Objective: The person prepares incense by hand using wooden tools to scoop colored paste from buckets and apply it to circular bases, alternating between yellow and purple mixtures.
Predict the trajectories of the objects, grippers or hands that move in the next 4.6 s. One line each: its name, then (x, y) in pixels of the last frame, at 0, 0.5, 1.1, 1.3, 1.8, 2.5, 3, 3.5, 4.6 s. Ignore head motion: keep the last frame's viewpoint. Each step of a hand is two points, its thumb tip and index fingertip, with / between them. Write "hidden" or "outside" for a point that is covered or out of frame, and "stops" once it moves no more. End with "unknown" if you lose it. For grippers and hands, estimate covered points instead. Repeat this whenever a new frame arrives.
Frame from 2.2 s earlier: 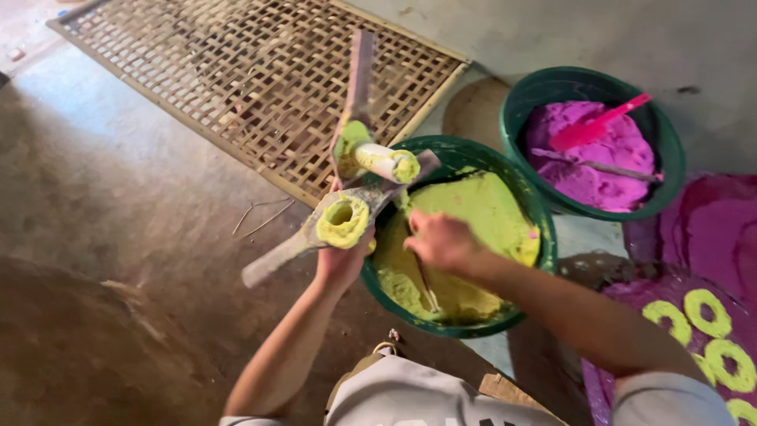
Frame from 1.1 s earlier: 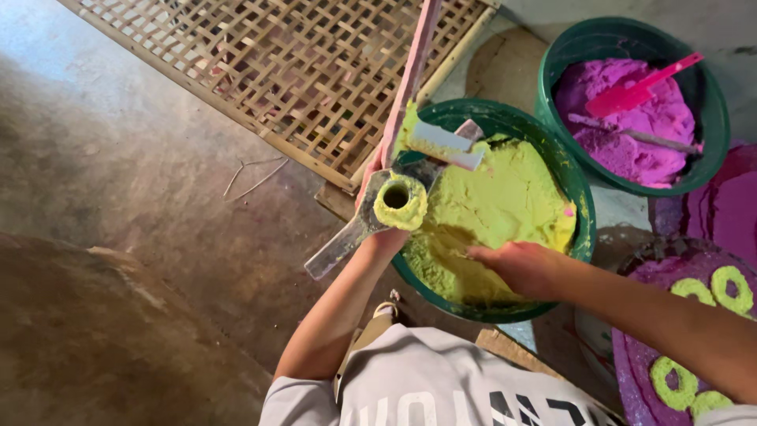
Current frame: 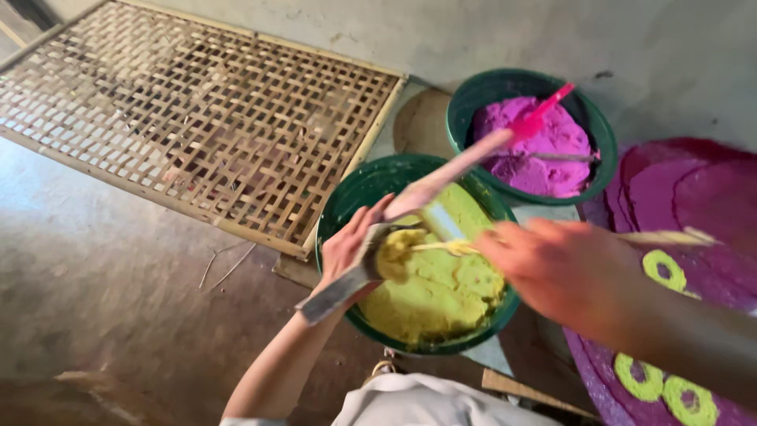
wooden press with brass tube for yellow paste: (393, 243) (371, 214) (367, 195) (367, 212) (362, 231) (379, 237) (338, 210) (364, 192) outside
wooden stick with yellow paste: (550, 243) (478, 226) (440, 265) (500, 236) (541, 249) (518, 234) (477, 222) (444, 226) (431, 252)
left hand: (394, 253)/(385, 200) (375, 218)/(348, 184) (372, 215)/(331, 160) (367, 208)/(341, 165) (379, 260)/(368, 215) (394, 257)/(391, 220) (353, 199)/(350, 173) (373, 207)/(349, 174) outside
right hand: (514, 266)/(491, 248) (474, 249)/(455, 213) (433, 268)/(426, 244) (466, 248)/(451, 232) (498, 273)/(483, 261) (463, 256)/(459, 247) (467, 231)/(436, 193) (438, 236)/(425, 205) outside

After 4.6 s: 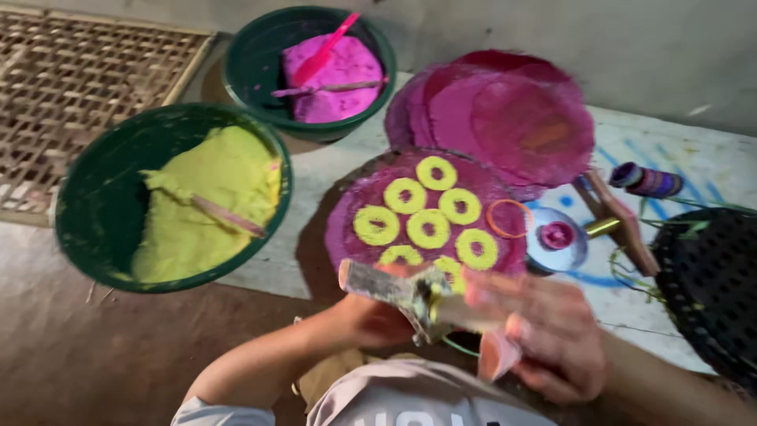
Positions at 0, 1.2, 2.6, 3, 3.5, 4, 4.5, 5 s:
wooden press with brass tube for yellow paste: (438, 303) (659, 224) (603, 215) (539, 267) (496, 253) (496, 239) (506, 233) (587, 210)
thin orange ring: (510, 218) (515, 249) (488, 280) (547, 265) (547, 265) (547, 265) (547, 265) (506, 265)
round tray with purple mesh and yellow paste rings: (426, 231) (434, 241) (439, 215) (431, 216) stops
left hand: (430, 335)/(440, 301) (374, 289)/(361, 265) (461, 274)/(443, 280) (446, 245)/(477, 190) (391, 244)/(406, 241) (399, 223)/(415, 221) (417, 218)/(434, 212) (470, 299)/(471, 268)
right hand: (513, 338)/(491, 315) (659, 290)/(610, 245) (632, 274)/(586, 248) (584, 252)/(557, 293) (532, 241)/(540, 275) (529, 239)/(534, 254) (541, 228)/(554, 244) (629, 223)/(585, 231)

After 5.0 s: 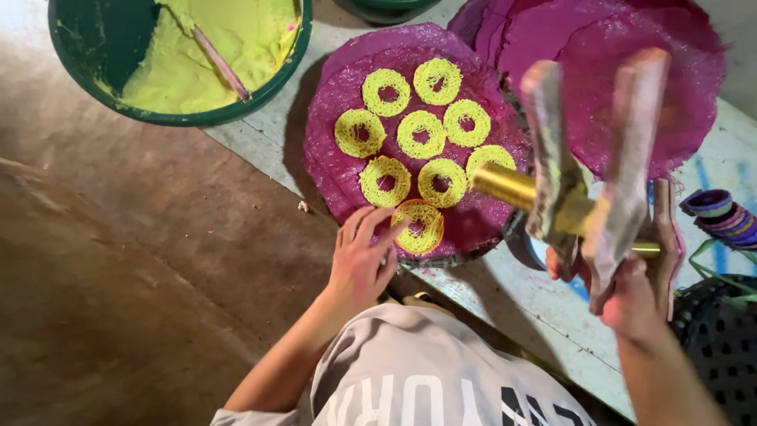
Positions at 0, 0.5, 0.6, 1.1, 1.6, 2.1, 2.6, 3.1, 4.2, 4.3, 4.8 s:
wooden press with brass tube for yellow paste: (580, 211) (645, 267) (668, 270) outside outside outside hidden hidden hidden hidden hidden
wooden press with brass tube for purple paste: (665, 246) (665, 246) (665, 246) (665, 246) (702, 264) (722, 308) outside outside (87, 65) stops
thin orange ring: (416, 227) (426, 240) (420, 244) (490, 295) (487, 290) (472, 299) (472, 299) hidden hidden hidden hidden
left hand: (392, 251)/(407, 219) (423, 267)/(413, 210) (420, 273)/(411, 206) (477, 328)/(500, 257) (481, 326)/(514, 277) (525, 306)/(543, 238) (240, 282)/(268, 261) (114, 160)/(142, 158) (132, 76)/(139, 71) (132, 79)/(139, 74) (132, 88)/(139, 82)
right hand: (615, 247)/(565, 235) (694, 342)/(583, 298) (717, 355)/(605, 306) (741, 407)/outside (643, 290)/(679, 278) (661, 323)/(677, 296) (286, 289)/(288, 239) (117, 175)/(161, 171) outside outside outside

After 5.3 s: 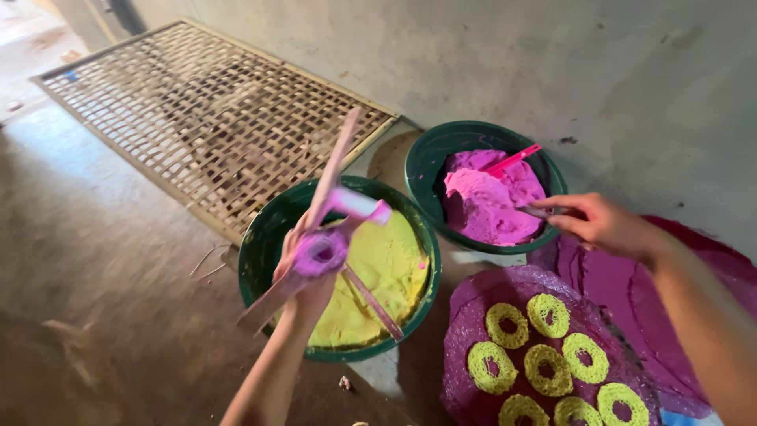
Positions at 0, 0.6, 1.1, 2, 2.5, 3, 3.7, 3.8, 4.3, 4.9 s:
wooden press with brass tube for purple paste: (322, 243) (409, 253) (361, 209) (347, 206) (348, 188) (342, 166) (368, 125) (376, 126) (345, 107) (470, 305)
wooden stick with purple paste: (542, 211) (480, 255) (436, 225) (452, 235) (467, 206) (450, 210) (442, 189) (427, 200) (506, 195) (521, 236)
left hand: (344, 239)/(330, 226) (415, 279)/(412, 243) (372, 238)/(372, 193) (353, 217)/(364, 188) (350, 186)/(356, 155) (351, 177)/(352, 155) (379, 143)/(368, 103) (383, 139)/(363, 88) (350, 137)/(350, 123) (465, 338)/(480, 323)
right hand: (550, 223)/(533, 209) (450, 276)/(449, 265) (393, 230)/(390, 218) (417, 224)/(404, 203) (467, 206)/(450, 180) (447, 208)/(427, 187) (422, 185)/(421, 163) (410, 196)/(415, 175) (482, 190)/(487, 173) (520, 365)/(543, 297)

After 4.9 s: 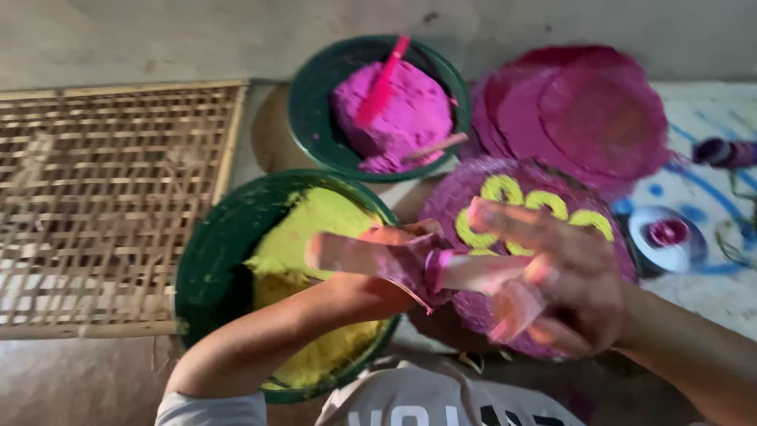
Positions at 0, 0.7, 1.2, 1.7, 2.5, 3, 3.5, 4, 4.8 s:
wooden press with brass tube for purple paste: (440, 270) (613, 256) (558, 235) (527, 243) (594, 273) (660, 283) (681, 295) (667, 254) (590, 204)
left hand: (447, 290)/(451, 268) (570, 270)/(587, 179) (463, 224)/(467, 203) (428, 217)/(442, 216) (493, 226)/(513, 230) (573, 237)/(591, 232) (580, 232)/(601, 240) (580, 195)/(596, 201) (504, 151)/(518, 160)
right hand: (529, 315)/(525, 247) (684, 270)/(624, 291) (602, 225)/(583, 263) (567, 243)/(568, 273) (639, 287)/(637, 316) (716, 285)/(688, 318) (728, 309)/(726, 347) (708, 269)/(694, 301) (625, 217)/(616, 243)

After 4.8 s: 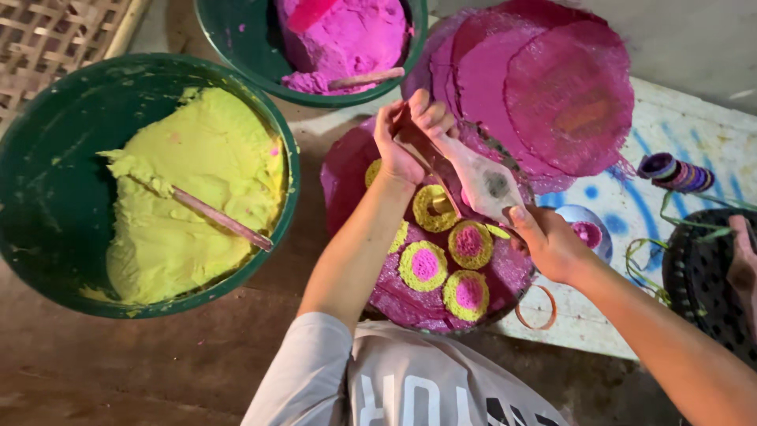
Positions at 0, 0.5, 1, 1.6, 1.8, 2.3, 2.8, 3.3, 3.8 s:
wooden press with brass tube for purple paste: (483, 187) (462, 166) (410, 146) (453, 116) (459, 117) (462, 121) (502, 147) (523, 180) (556, 211)
left hand: (398, 100)/(412, 116) (365, 70)/(397, 92) (304, 73)/(337, 91) (359, 26)/(387, 42) (376, 38)/(396, 53) (383, 32)/(406, 52) (429, 71)/(447, 88) (460, 87)/(476, 107) (496, 119)/(506, 144)
right hand: (517, 210)/(508, 234) (497, 190)/(494, 216) (448, 163)/(451, 189) (498, 134)/(494, 177) (492, 133)/(494, 162) (493, 140)/(490, 169) (537, 173)/(532, 188) (557, 200)/(545, 227) (586, 237)/(573, 240)

